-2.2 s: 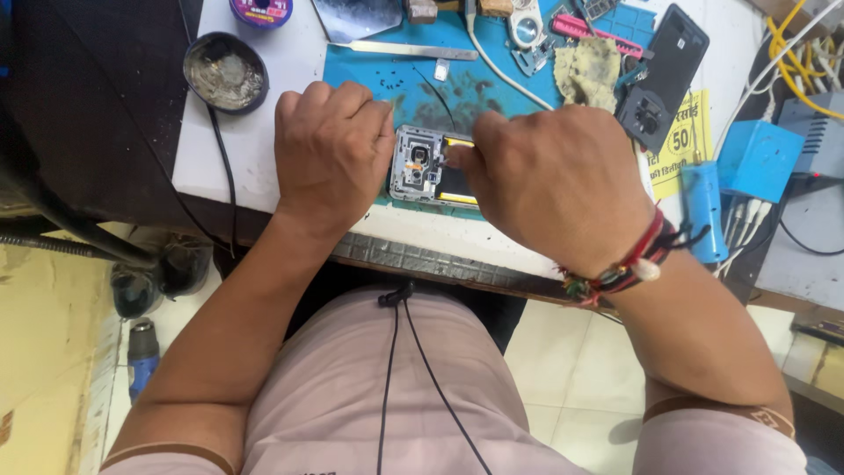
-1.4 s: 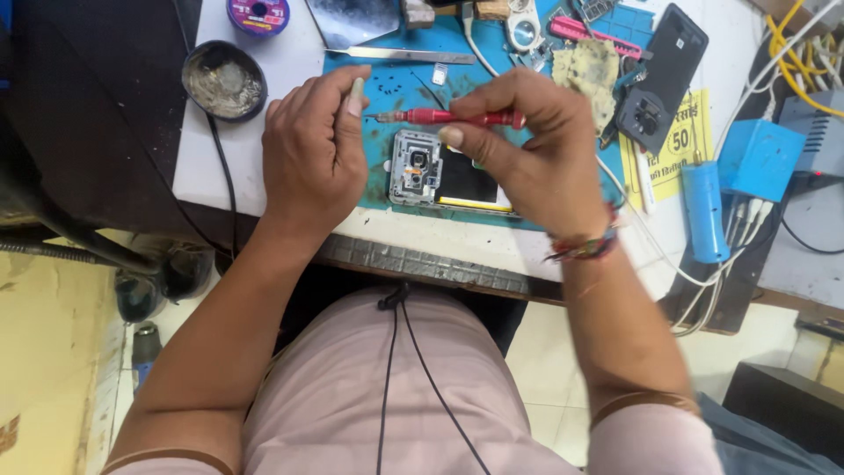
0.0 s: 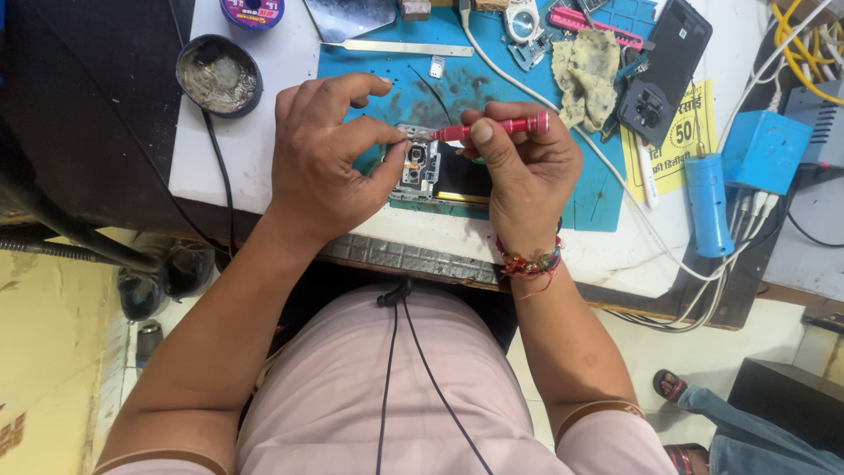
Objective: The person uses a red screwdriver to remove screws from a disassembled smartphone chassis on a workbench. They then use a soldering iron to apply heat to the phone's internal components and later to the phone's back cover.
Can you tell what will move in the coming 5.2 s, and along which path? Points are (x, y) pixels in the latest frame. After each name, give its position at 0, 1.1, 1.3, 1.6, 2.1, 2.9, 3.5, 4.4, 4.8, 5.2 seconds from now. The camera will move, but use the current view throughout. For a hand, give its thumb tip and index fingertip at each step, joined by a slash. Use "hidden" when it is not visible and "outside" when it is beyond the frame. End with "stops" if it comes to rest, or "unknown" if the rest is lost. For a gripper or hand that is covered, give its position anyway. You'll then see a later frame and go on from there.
red precision screwdriver: (481, 129) (442, 182) (441, 182) (431, 187) (415, 195) hidden hidden (462, 106) (480, 112) (489, 132)
left hand: (403, 149)/(393, 145) (350, 105)/(348, 80) (350, 98)/(347, 80) (358, 119)/(359, 95) (365, 122)/(361, 119) (353, 120)/(363, 105) (376, 115)/(389, 97) (363, 108)/(359, 76) (392, 145)/(383, 95) (412, 148)/(408, 136)
right hand: (483, 126)/(492, 108) (434, 193)/(449, 161) (431, 194)/(442, 169) (407, 190)/(433, 178) (416, 206)/(448, 204) (408, 202)/(445, 197) (411, 199)/(447, 194) (459, 110)/(494, 88) (481, 115)/(523, 87) (501, 131)/(538, 101)

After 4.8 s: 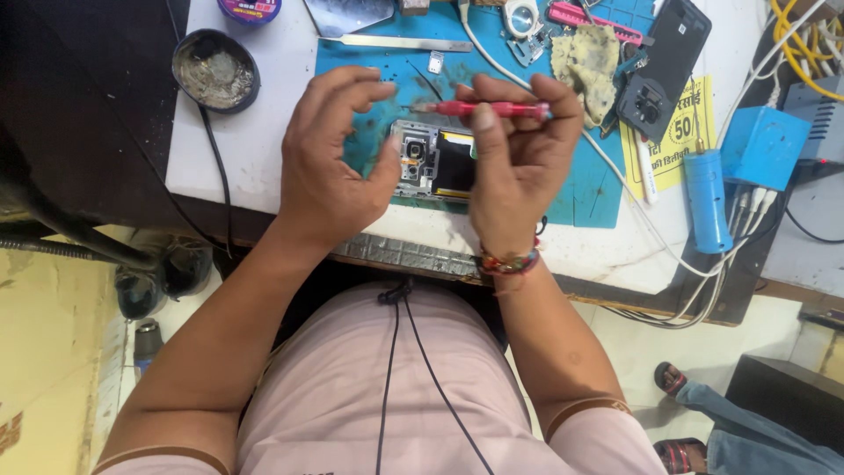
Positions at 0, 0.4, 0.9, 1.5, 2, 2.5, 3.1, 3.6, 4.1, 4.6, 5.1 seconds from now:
red precision screwdriver: (480, 110) (489, 129) (501, 132) (500, 133) (499, 135) (495, 136) (461, 142) hidden hidden hidden (476, 86)
left hand: (391, 143)/(382, 92) (412, 145)/(407, 134) (426, 153)/(418, 134) (426, 156)/(420, 138) (428, 160)/(423, 137) (448, 218)/(415, 70) (447, 219)/(409, 66) (442, 212)/(411, 63) (440, 217)/(409, 69) (441, 210)/(407, 64) (364, 134)/(351, 82)
right hand: (481, 113)/(523, 85) (501, 129)/(538, 98) (513, 133)/(554, 100) (510, 133)/(551, 100) (504, 133)/(550, 96) (491, 144)/(524, 109) (460, 150)/(482, 108) (435, 145)/(483, 152) (431, 146)/(473, 139) (423, 153)/(448, 146) (471, 83)/(490, 52)

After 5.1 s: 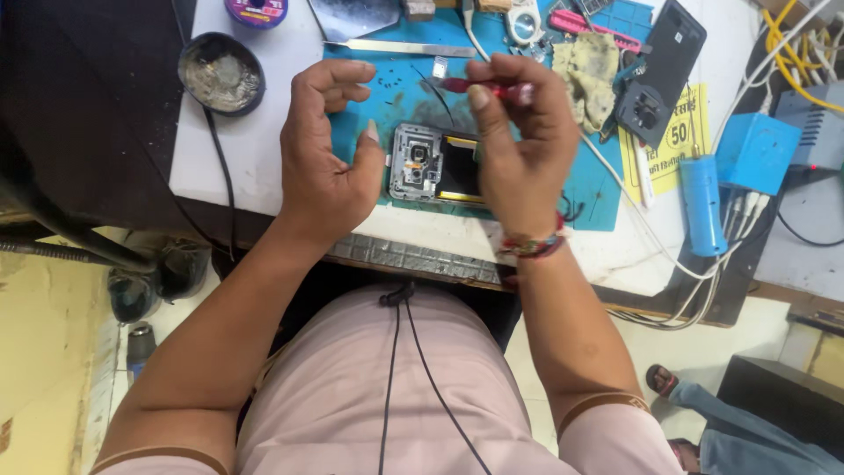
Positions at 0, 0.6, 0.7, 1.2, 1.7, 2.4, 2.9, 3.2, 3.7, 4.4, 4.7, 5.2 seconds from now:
red precision screwdriver: (481, 88) (493, 119) (491, 122) (503, 150) (499, 156) (497, 160) (509, 155) (508, 152) (508, 156) (508, 162) stops
left hand: (369, 135)/(358, 83) (415, 145)/(406, 96) (416, 144)/(412, 114) (420, 149)/(412, 138) (426, 155)/(417, 144) (427, 158)/(418, 145) (431, 164)/(418, 155) (440, 180)/(435, 170) (439, 179)/(434, 172) (439, 177)/(438, 167) stops
right hand: (477, 86)/(496, 56) (511, 118)/(526, 82) (512, 121)/(527, 84) (518, 153)/(547, 121) (506, 158)/(539, 129) (506, 162)/(537, 131) (525, 158)/(558, 131) (527, 153)/(556, 122) (524, 159)/(554, 128) (524, 162)/(554, 133) (520, 169)/(554, 136) (517, 172)/(552, 138)

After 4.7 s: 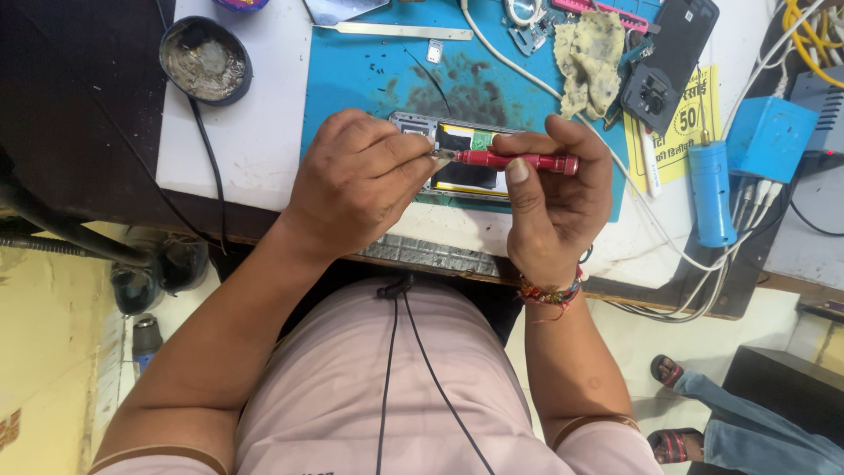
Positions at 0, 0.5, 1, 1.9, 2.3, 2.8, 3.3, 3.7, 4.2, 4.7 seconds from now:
red precision screwdriver: (506, 160) (504, 163) (506, 162) (499, 166) (626, 151) (594, 154) (582, 152) (588, 158) (575, 159) (592, 161)
left hand: (432, 171)/(435, 161) (436, 167)/(432, 165) (430, 167)/(436, 162) (440, 179)/(437, 169) (442, 173)/(442, 163) (443, 174)/(444, 164) (471, 207)/(466, 199) (493, 220)/(496, 212) (490, 214)/(493, 203) (495, 207)/(488, 197)
right hand: (516, 164)/(552, 129) (513, 167)/(550, 132) (515, 167)/(553, 132) (498, 170)/(549, 129) (636, 156)/(695, 140) (596, 158)/(640, 138) (578, 156)/(624, 168) (581, 159)/(600, 155) (579, 157)/(611, 170) (575, 156)/(602, 158)

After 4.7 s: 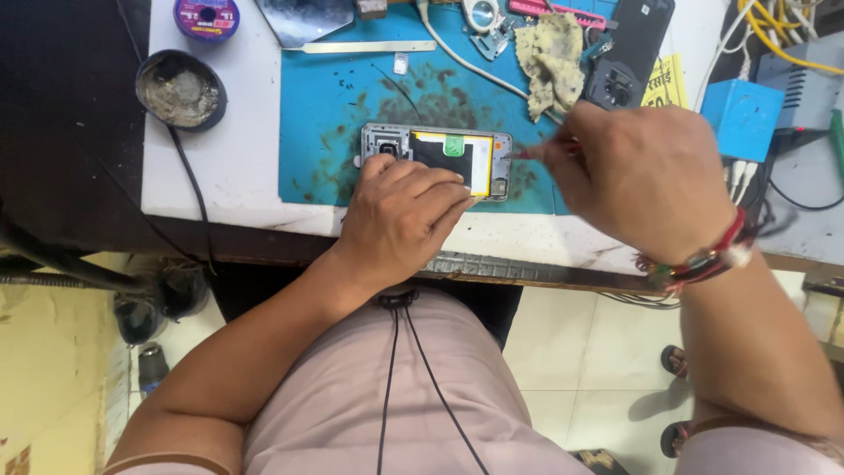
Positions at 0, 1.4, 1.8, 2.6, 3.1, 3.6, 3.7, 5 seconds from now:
red precision screwdriver: (555, 150) (509, 197) (511, 197) (546, 173) (544, 173) (529, 178) (533, 175) (455, 68)
left hand: (470, 204)/(462, 196) (454, 199)/(454, 188) (452, 197)/(453, 186) (470, 211)/(459, 188) (468, 210)/(459, 185) (466, 212)/(459, 192) (466, 211)/(459, 188) (427, 215)/(409, 164)
right hand: (538, 147)/(566, 146) (512, 206)/(568, 191) (514, 205)/(565, 193) (551, 183)/(589, 156) (523, 167)/(552, 170) (528, 186)/(551, 177) (535, 182)/(558, 178) (452, 72)/(470, 48)

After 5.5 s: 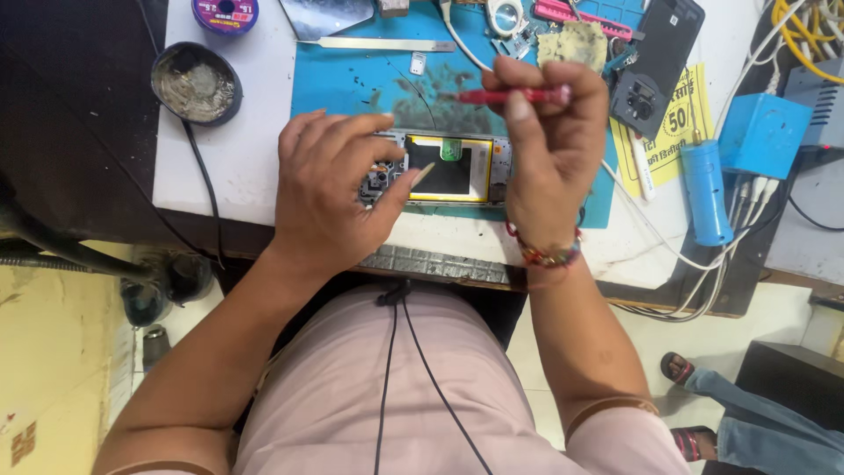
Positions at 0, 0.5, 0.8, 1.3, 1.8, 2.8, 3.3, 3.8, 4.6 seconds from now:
red precision screwdriver: (508, 96) (531, 152) (543, 156) (546, 167) (537, 178) (565, 179) (551, 177) stops
left hand: (414, 178)/(395, 155) (459, 173)/(455, 155) (460, 173)/(455, 163) (467, 180)/(462, 165) (462, 182)/(461, 168) (478, 204)/(493, 178) (475, 208)/(493, 178) (478, 210)/(497, 174) (486, 215)/(485, 203)
right hand: (519, 102)/(542, 77) (561, 152)/(579, 122) (578, 158)/(601, 127) (568, 166)/(598, 142) (537, 181)/(585, 151) (568, 181)/(601, 154) (548, 171)/(567, 165) (551, 180)/(585, 190) (544, 184)/(566, 178)

